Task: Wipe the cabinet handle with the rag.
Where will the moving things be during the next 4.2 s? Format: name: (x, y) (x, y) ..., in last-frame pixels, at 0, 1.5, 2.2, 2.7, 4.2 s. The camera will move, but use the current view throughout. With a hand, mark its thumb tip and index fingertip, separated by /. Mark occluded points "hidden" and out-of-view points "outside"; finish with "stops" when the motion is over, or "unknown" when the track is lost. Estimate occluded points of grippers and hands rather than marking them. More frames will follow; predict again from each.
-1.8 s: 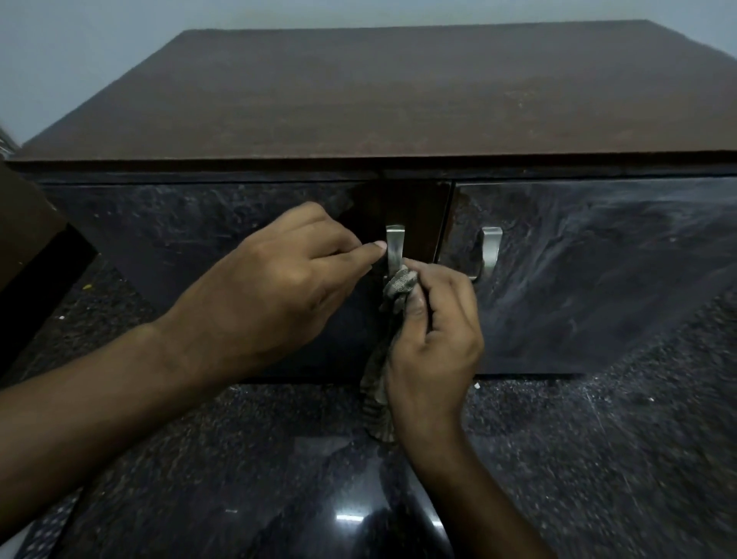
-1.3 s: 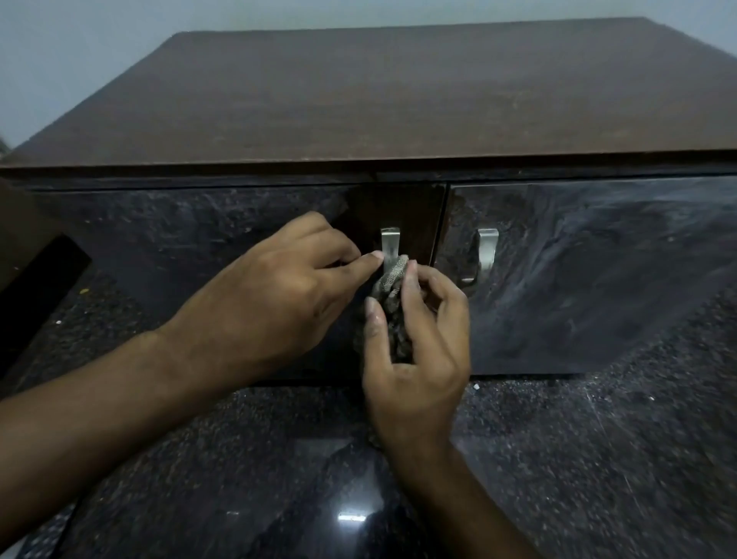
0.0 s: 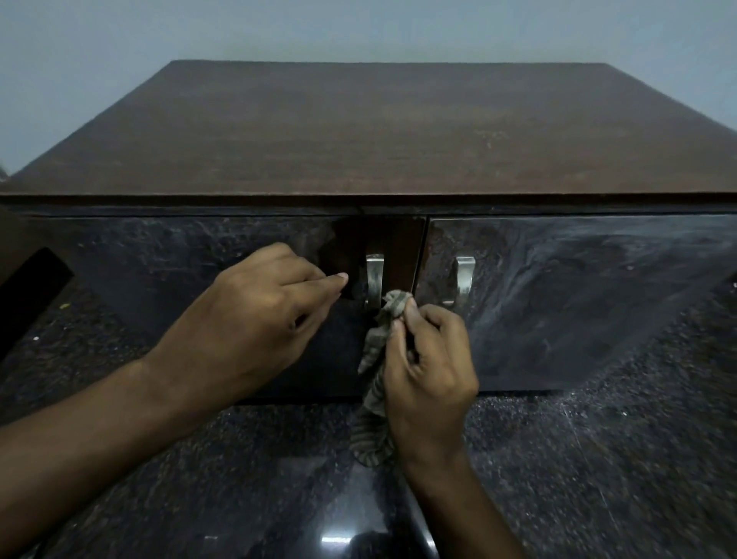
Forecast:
checkered grey rag: (375, 369) (332, 385) (354, 362) (367, 359) (343, 365)
left hand: (331, 293)/(340, 278) (314, 305)/(315, 301) (321, 309)/(330, 274) (344, 322)/(354, 279) (324, 311)/(341, 266)
right hand: (407, 318)/(412, 303) (363, 298)/(367, 321) (398, 315)/(396, 308) (403, 288)/(409, 267) (370, 324)/(377, 300)

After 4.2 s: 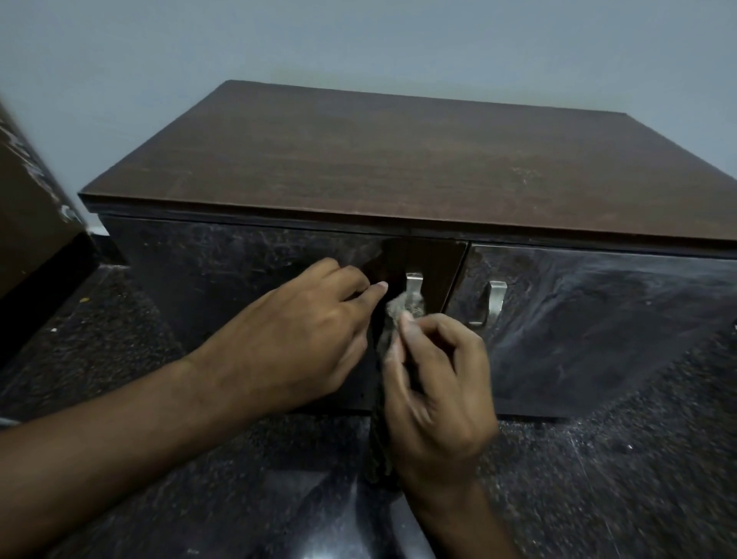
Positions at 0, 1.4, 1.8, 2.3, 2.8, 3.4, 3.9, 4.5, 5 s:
checkered grey rag: (382, 375) (392, 375) (386, 391) (371, 380) (368, 404) (398, 386) (402, 365) (399, 365) (395, 363)
left hand: (367, 322)/(380, 282) (370, 300)/(381, 262) (374, 315)/(393, 277) (348, 296)/(375, 268) (344, 304)/(366, 276) (371, 325)/(392, 286) (379, 302)/(385, 278) (386, 291)/(386, 283) (386, 289)/(376, 293)
right hand: (409, 338)/(418, 315) (432, 290)/(426, 273) (416, 342)/(421, 332) (384, 327)/(379, 319) (394, 345)/(391, 333) (439, 318)/(442, 309) (444, 298)/(455, 277) (440, 317)/(436, 290) (419, 318)/(425, 286)

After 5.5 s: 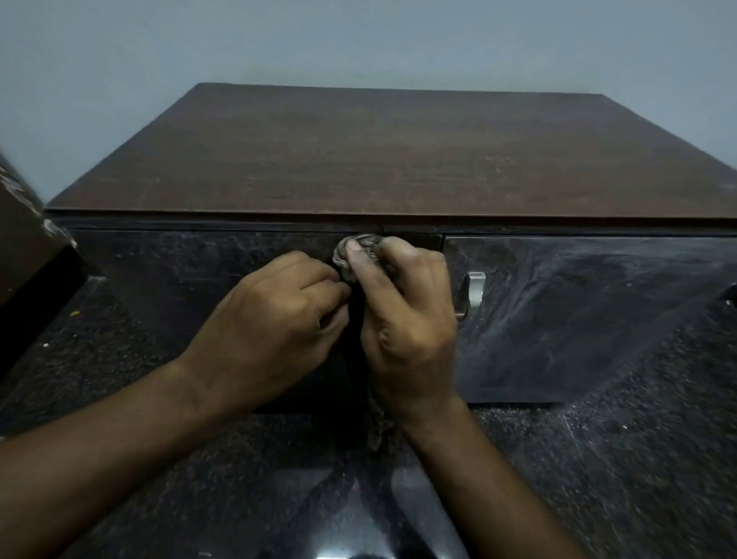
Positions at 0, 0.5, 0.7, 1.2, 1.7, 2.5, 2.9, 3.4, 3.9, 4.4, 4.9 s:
checkered grey rag: (360, 288) (374, 349) (381, 347) (369, 290) (384, 269) (424, 286) (427, 300) (454, 333) (459, 366) (466, 344) (459, 296)
left hand: (345, 294)/(338, 297) (346, 303)/(341, 303) (355, 300)/(352, 299) (352, 297)/(350, 294) (364, 292)/(364, 274) (394, 277)/(392, 266) (405, 282)/(407, 269) (414, 285)/(417, 265) (438, 282)/(439, 266) (441, 277)/(435, 272) (439, 279)/(430, 280)
right hand: (374, 267)/(366, 243) (406, 279)/(392, 256) (408, 278)/(399, 255) (404, 257)/(399, 230) (411, 265)/(417, 244) (463, 255)/(463, 235) (455, 290)/(455, 271) (512, 276)/(520, 255) (499, 317)/(504, 298) (499, 304)/(492, 284) (483, 280)/(472, 261)

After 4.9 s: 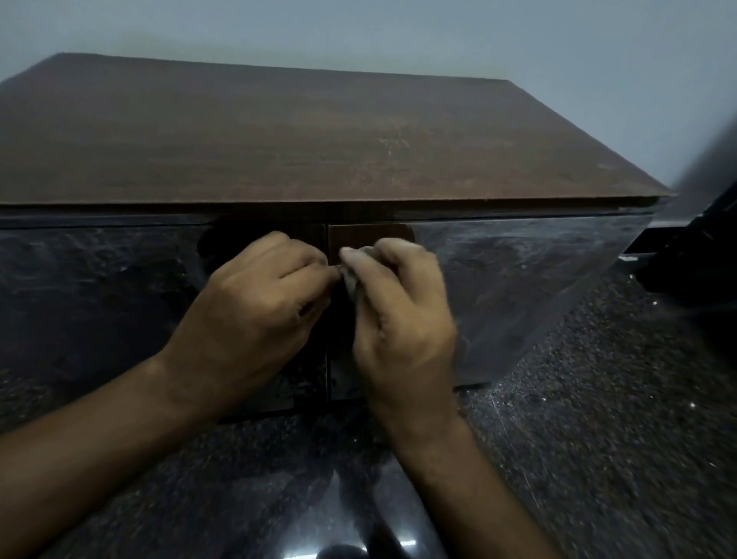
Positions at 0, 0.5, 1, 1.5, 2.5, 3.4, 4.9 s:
checkered grey rag: (352, 288) (360, 360) (370, 363) (371, 365) (346, 328) (304, 376) (318, 350)
right hand: (375, 269)/(364, 249) (390, 305)/(403, 277) (402, 297)/(400, 283) (407, 314)/(404, 300) (311, 351)/(340, 308) (347, 319)/(356, 297) (345, 317)/(343, 297)

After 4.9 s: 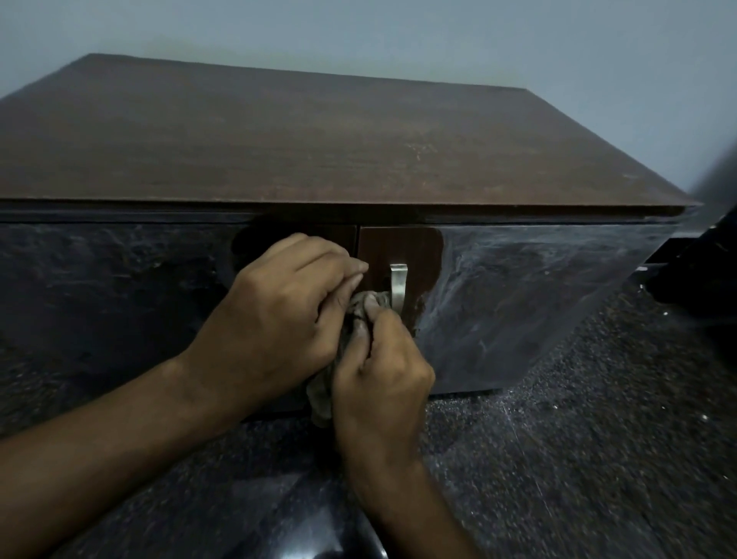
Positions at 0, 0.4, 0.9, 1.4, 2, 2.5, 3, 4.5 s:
checkered grey rag: (341, 352) (332, 371) (361, 365) (383, 350) (374, 379) (356, 392) (344, 342) (308, 348)
left hand: (347, 274)/(351, 266) (358, 284)/(355, 282) (358, 281)/(350, 287) (358, 282)/(348, 287) (361, 280)/(343, 292) (359, 276)/(343, 288) (360, 279)/(352, 283) (272, 258)/(271, 258)
right hand: (368, 320)/(366, 300) (356, 340)/(353, 319) (399, 341)/(396, 316) (435, 316)/(446, 281) (416, 328)/(425, 308) (393, 352)/(398, 334) (359, 347)/(356, 332) (341, 264)/(337, 244)

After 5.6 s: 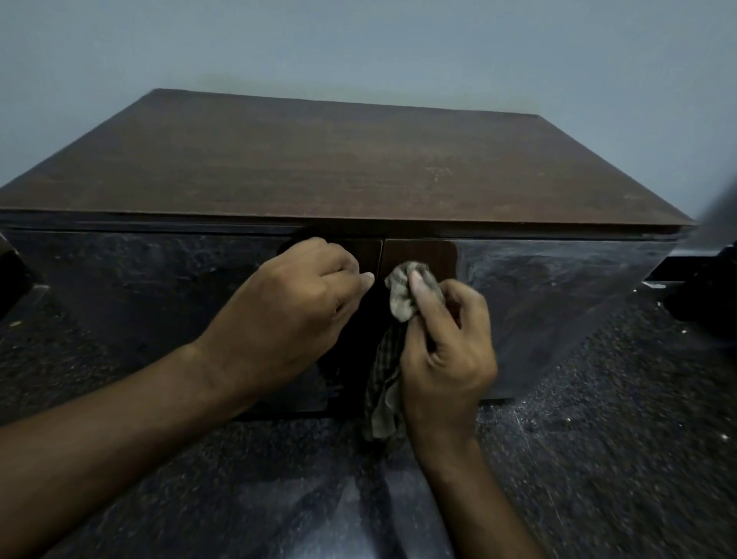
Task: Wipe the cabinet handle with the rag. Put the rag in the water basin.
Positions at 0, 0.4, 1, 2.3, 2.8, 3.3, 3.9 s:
checkered grey rag: (389, 348) (404, 353) (412, 350) (341, 346) (283, 321) outside outside
left hand: (368, 276)/(353, 286) (364, 272)/(350, 283) (338, 261)/(328, 272) (318, 271)/(319, 268) (222, 377)/(246, 375) outside outside
right hand: (430, 299)/(426, 275) (447, 300)/(433, 268) (454, 304)/(437, 263) (367, 273)/(360, 247) (326, 264)/(326, 224) outside outside

